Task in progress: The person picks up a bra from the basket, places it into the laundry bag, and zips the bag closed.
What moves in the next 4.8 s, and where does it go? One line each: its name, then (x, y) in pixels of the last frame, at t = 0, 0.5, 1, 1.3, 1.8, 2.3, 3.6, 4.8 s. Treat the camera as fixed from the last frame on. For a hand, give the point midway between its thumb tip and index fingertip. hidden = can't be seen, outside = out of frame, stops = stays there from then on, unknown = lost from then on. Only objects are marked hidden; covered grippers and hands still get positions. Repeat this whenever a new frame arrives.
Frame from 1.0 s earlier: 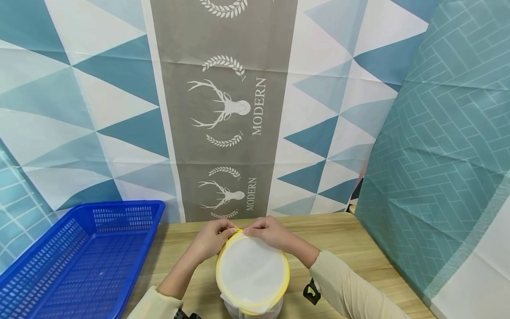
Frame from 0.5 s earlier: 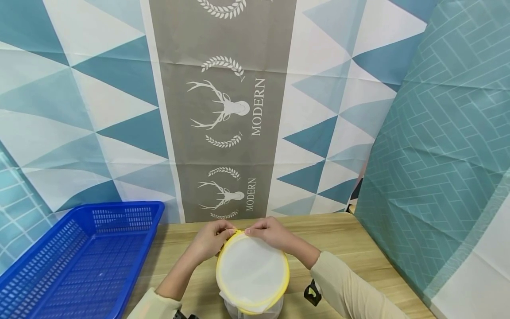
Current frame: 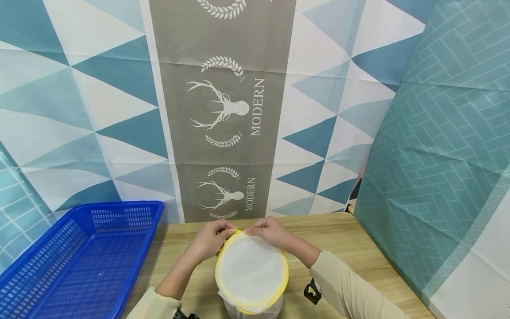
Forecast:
white mesh laundry bag with yellow rim: (252, 275) (253, 275) (250, 275) (249, 275) (241, 275) stops

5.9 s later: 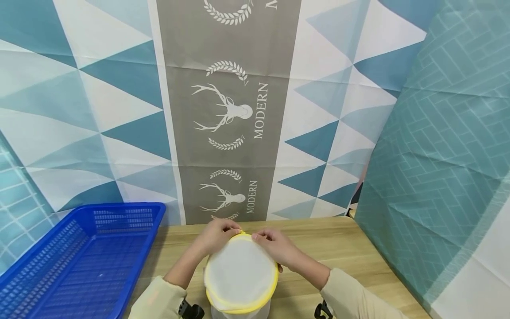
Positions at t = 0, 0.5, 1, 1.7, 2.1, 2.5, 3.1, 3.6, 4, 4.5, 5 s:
right hand: (247, 241) (240, 238) (240, 239) (245, 240) (238, 239) stops

